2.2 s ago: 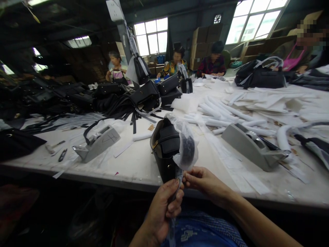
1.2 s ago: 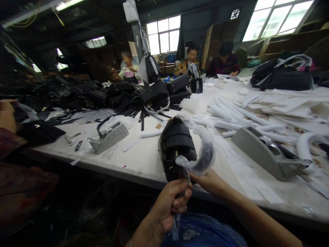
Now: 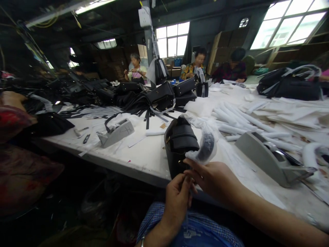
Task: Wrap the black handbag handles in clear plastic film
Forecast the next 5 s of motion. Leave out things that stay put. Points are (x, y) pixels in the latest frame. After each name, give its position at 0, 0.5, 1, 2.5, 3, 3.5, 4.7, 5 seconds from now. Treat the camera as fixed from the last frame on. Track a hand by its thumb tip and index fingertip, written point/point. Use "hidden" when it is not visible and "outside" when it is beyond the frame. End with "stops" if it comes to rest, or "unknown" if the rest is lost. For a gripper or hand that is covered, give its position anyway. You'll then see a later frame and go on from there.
black handbag with wrapped handle: (182, 147) (180, 146) (181, 146) (213, 151) hidden hidden (214, 146) (213, 147)
clear plastic film sleeve: hidden hidden hidden (137, 138) (135, 140) (140, 132) (183, 189) (182, 195)
left hand: (190, 174)/(194, 187) (189, 173)/(192, 184) (185, 173)/(188, 181) (177, 158)/(176, 148) (129, 140)/(127, 141) (140, 135)/(140, 135) (185, 191)/(180, 188) (187, 193)/(183, 189)
right hand: (190, 173)/(184, 164) (188, 167)/(187, 171) (208, 175)/(203, 176) unknown

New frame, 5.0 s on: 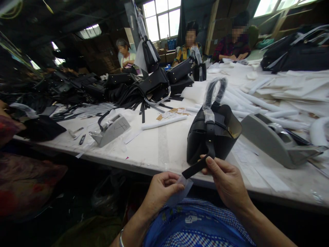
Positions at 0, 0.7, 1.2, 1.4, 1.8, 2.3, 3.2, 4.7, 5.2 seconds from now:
black handbag with wrapped handle: (212, 136) (212, 135) (212, 135) (213, 135) (212, 135) (212, 135) (212, 134) (206, 133) (208, 133)
clear plastic film sleeve: (179, 191) (180, 190) (179, 192) (180, 192) (180, 193) (183, 184) (195, 171) (196, 150) (200, 169)
left hand: (185, 187)/(182, 182) (185, 183)/(183, 180) (183, 182)/(183, 181) (185, 184)/(184, 184) (185, 184)/(184, 183) (185, 183)/(182, 182) (196, 159)/(197, 161) (201, 157)/(207, 161) (189, 156)/(192, 158)
right hand: (206, 160)/(201, 157) (208, 161)/(202, 156) (208, 162)/(203, 157) (209, 161)/(204, 156) (208, 162)/(203, 158) (211, 161)/(205, 157) (211, 158)/(207, 171) (199, 145)/(202, 160) (200, 142)/(209, 159)

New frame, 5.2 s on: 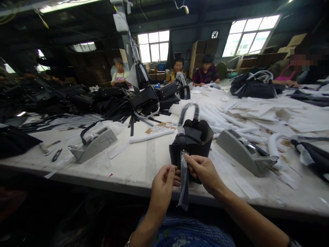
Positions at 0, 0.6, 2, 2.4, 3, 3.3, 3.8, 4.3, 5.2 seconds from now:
black handbag with wrapped handle: (191, 146) (191, 145) (189, 152) (191, 152) (194, 148) (194, 148) (193, 149) (193, 149) (197, 153)
clear plastic film sleeve: (184, 181) (181, 168) (185, 170) (185, 171) (183, 175) (186, 177) (188, 176) (191, 181) (185, 181)
small piece of clear tape: hidden hidden (273, 166) (261, 173) (188, 163) (192, 169) (191, 170) hidden hidden
left hand: (175, 169)/(178, 172) (186, 169)/(186, 171) (191, 175)/(186, 180) (190, 176)/(188, 179) (189, 175)/(191, 178) (184, 174)/(189, 188) (191, 176)/(193, 187) (193, 183)/(195, 194) (185, 180)/(191, 191)
right hand: (185, 155)/(193, 172) (191, 155)/(194, 167) (277, 166)/(276, 167) (264, 173)/(260, 174) (188, 165)/(191, 174) (195, 173)/(189, 174) (187, 171)/(184, 176) (180, 175)/(178, 177) (174, 167)/(176, 166)

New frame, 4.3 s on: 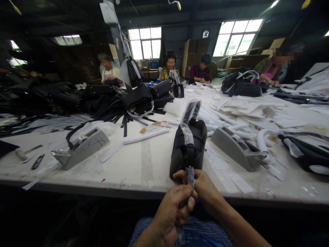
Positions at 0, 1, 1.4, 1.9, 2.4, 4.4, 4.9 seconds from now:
black handbag with wrapped handle: (189, 148) (195, 150) (191, 149) (180, 150) (183, 154) (215, 90) (215, 90)
clear plastic film sleeve: (190, 181) (183, 181) (181, 178) (183, 177) (181, 180) hidden hidden
left hand: (192, 183)/(194, 194) (184, 180)/(190, 192) (182, 179)/(188, 188) unknown
right hand: (178, 176)/(176, 177) (172, 168)/(174, 167) (175, 167)/(174, 169) (196, 178)/(188, 179) (212, 174)/(204, 169) unknown

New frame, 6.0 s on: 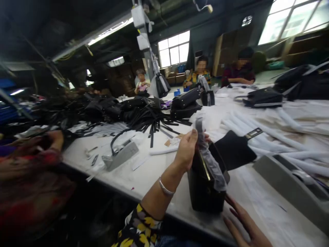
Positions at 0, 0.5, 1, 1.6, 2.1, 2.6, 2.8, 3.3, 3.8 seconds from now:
black handbag with wrapped handle: (208, 177) (222, 176) (232, 174) (230, 175) (195, 165) (197, 167) (195, 165) (194, 164) (195, 168)
clear plastic film sleeve: (140, 163) (139, 162) (136, 163) (183, 166) (193, 190) (180, 201) (181, 210) (191, 215) (181, 225)
left hand: (195, 128)/(205, 132) (133, 160)/(130, 160) (134, 162)/(132, 162) (179, 168)/(177, 166) (187, 187)/(187, 187) (180, 196)/(176, 195) (183, 202)/(177, 191) (192, 212)/(189, 208) (190, 221)/(184, 215)

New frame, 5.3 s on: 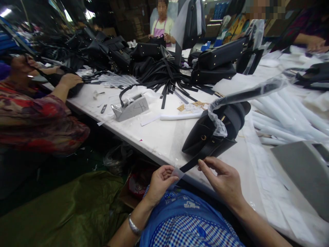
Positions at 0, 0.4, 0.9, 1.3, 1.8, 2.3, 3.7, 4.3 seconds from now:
clear plastic film sleeve: (176, 176) (176, 176) (177, 177) (172, 179) (176, 180) (174, 178) (174, 182) (186, 170)
left hand: (179, 177)/(176, 171) (179, 178)/(175, 171) (181, 181)/(176, 170) (176, 173)/(174, 169) (178, 177)/(175, 167) (178, 176)/(174, 165) (180, 171)/(177, 163) (189, 158)/(189, 160)

